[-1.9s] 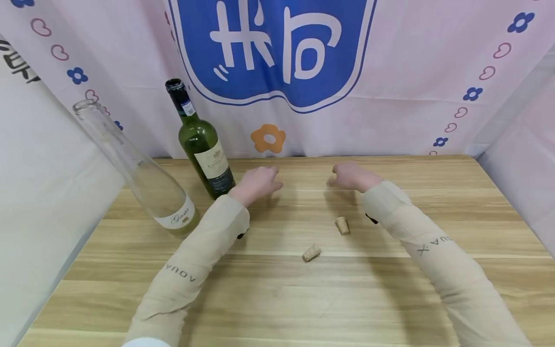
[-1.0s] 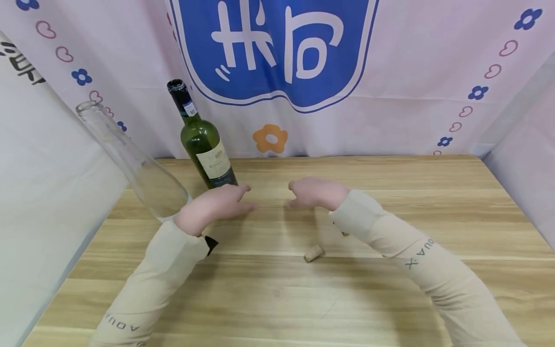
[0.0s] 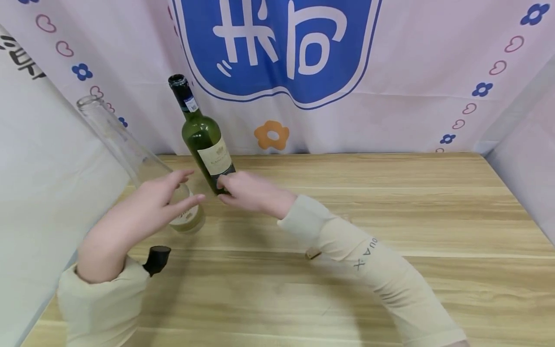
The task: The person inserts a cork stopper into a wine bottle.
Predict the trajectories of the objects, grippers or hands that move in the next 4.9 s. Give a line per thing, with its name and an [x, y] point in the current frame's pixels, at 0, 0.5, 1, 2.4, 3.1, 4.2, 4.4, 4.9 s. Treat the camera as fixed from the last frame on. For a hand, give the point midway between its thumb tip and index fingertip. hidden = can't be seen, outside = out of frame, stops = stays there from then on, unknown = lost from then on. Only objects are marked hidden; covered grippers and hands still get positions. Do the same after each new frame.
clear glass bottle: [146, 169] [146, 169] [146, 169] [152, 181] [173, 186] [259, 183] [268, 181] [271, 181]
left hand: [193, 181] [144, 175] [117, 163] [152, 164] [182, 172] [266, 172] [274, 171] [278, 172]
right hand: [214, 194] [194, 187] [184, 189] [167, 200] [189, 210] [258, 209] [264, 208] [268, 206]

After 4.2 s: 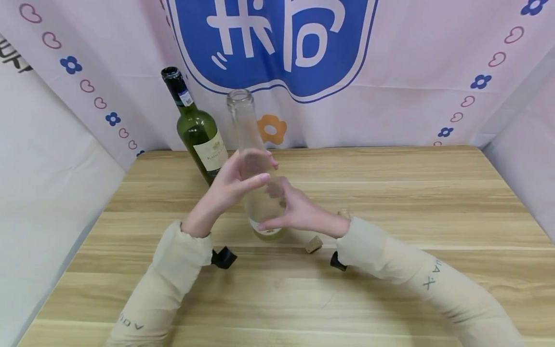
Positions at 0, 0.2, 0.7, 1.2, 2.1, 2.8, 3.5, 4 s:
clear glass bottle: [257, 179] [266, 177] [270, 177] stops
cork stopper: [343, 213] [343, 213] [343, 213] [343, 213] [342, 218] [338, 217] [331, 194] [324, 171]
left hand: [263, 168] [272, 167] stops
right hand: [255, 206] [262, 204] [266, 203] [296, 208] [334, 219] [332, 221] [323, 193] [316, 169]

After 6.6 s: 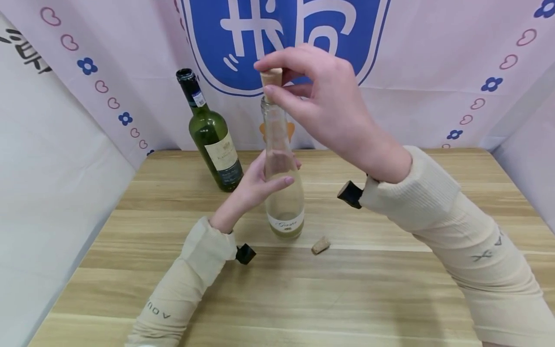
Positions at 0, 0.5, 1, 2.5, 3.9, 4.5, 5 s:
clear glass bottle: [282, 177] [282, 178] [281, 177] [282, 177] [208, 166] [153, 166] [145, 171]
cork stopper: [271, 83] [272, 93] [271, 97] [272, 90] [154, 57] [77, 65] [80, 88]
left hand: [285, 166] [286, 165] [286, 166] [284, 164] [213, 148] [158, 145] [147, 155]
right hand: [252, 78] [257, 90] [257, 89] [285, 175] [205, 177] [161, 179] [153, 184]

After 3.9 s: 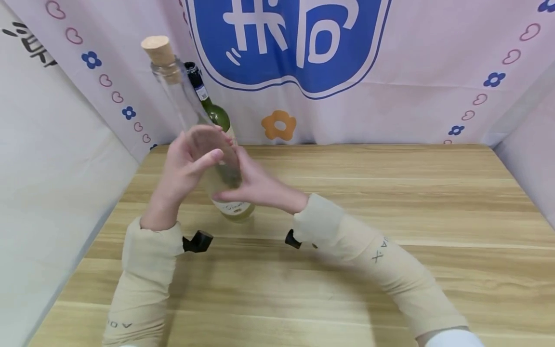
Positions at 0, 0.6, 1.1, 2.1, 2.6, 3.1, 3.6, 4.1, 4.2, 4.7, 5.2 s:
clear glass bottle: [211, 159] [157, 159] [148, 164] [158, 170] stops
green wine bottle: [217, 125] [217, 125] [217, 125] [217, 125] [217, 125] [216, 133] [218, 136] [239, 145] [242, 145] [264, 149] [288, 162]
cork stopper: [159, 51] [83, 59] [85, 81] [86, 85] stops
left hand: [216, 141] [162, 139] [151, 148] [122, 137] [191, 123] [204, 114] [209, 116] [230, 127] [234, 128] [260, 135] [284, 149]
right hand: [208, 171] [164, 172] [156, 178] [208, 192] [248, 191] [265, 172] [266, 160] [264, 157] [264, 158] [263, 166] [278, 172]

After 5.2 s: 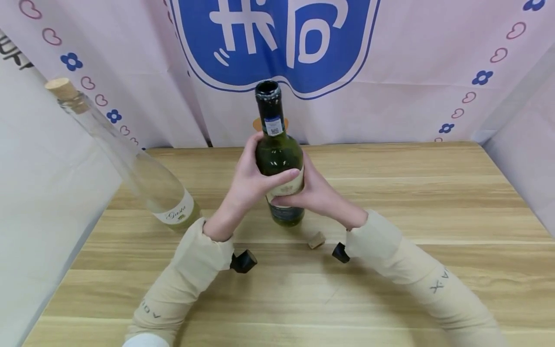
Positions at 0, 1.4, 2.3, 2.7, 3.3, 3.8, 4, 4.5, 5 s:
green wine bottle: [280, 166] [287, 180] stops
cork stopper: [316, 241] [316, 241] [317, 238] [326, 221] [334, 178] [333, 139] [333, 126] [315, 88] [286, 88]
left hand: [276, 151] [282, 167] stops
right hand: [270, 175] [297, 212] [312, 238] [320, 220] [323, 178] [320, 138] [319, 124] [306, 84] [276, 84]

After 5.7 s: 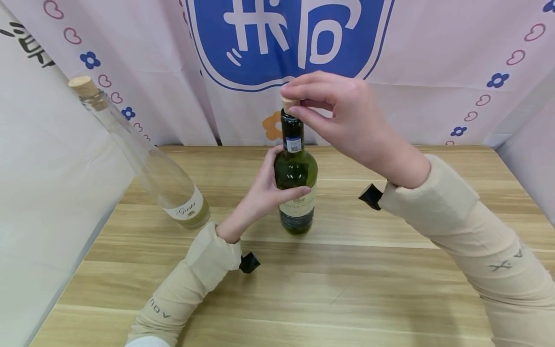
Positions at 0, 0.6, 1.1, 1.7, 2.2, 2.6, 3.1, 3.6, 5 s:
green wine bottle: [296, 178] [296, 178] [295, 178] [295, 178] [296, 179] [295, 179] [276, 172] [240, 149] hidden
cork stopper: [290, 103] [291, 104] [292, 103] [292, 103] [292, 103] [292, 103] [263, 94] [213, 68] hidden
left hand: [291, 166] [291, 166] [291, 167] [290, 166] [291, 167] [291, 167] [272, 158] [233, 136] unknown
right hand: [280, 104] [279, 105] [304, 130] [308, 175] [297, 196] [288, 200] [269, 194] [238, 176] unknown

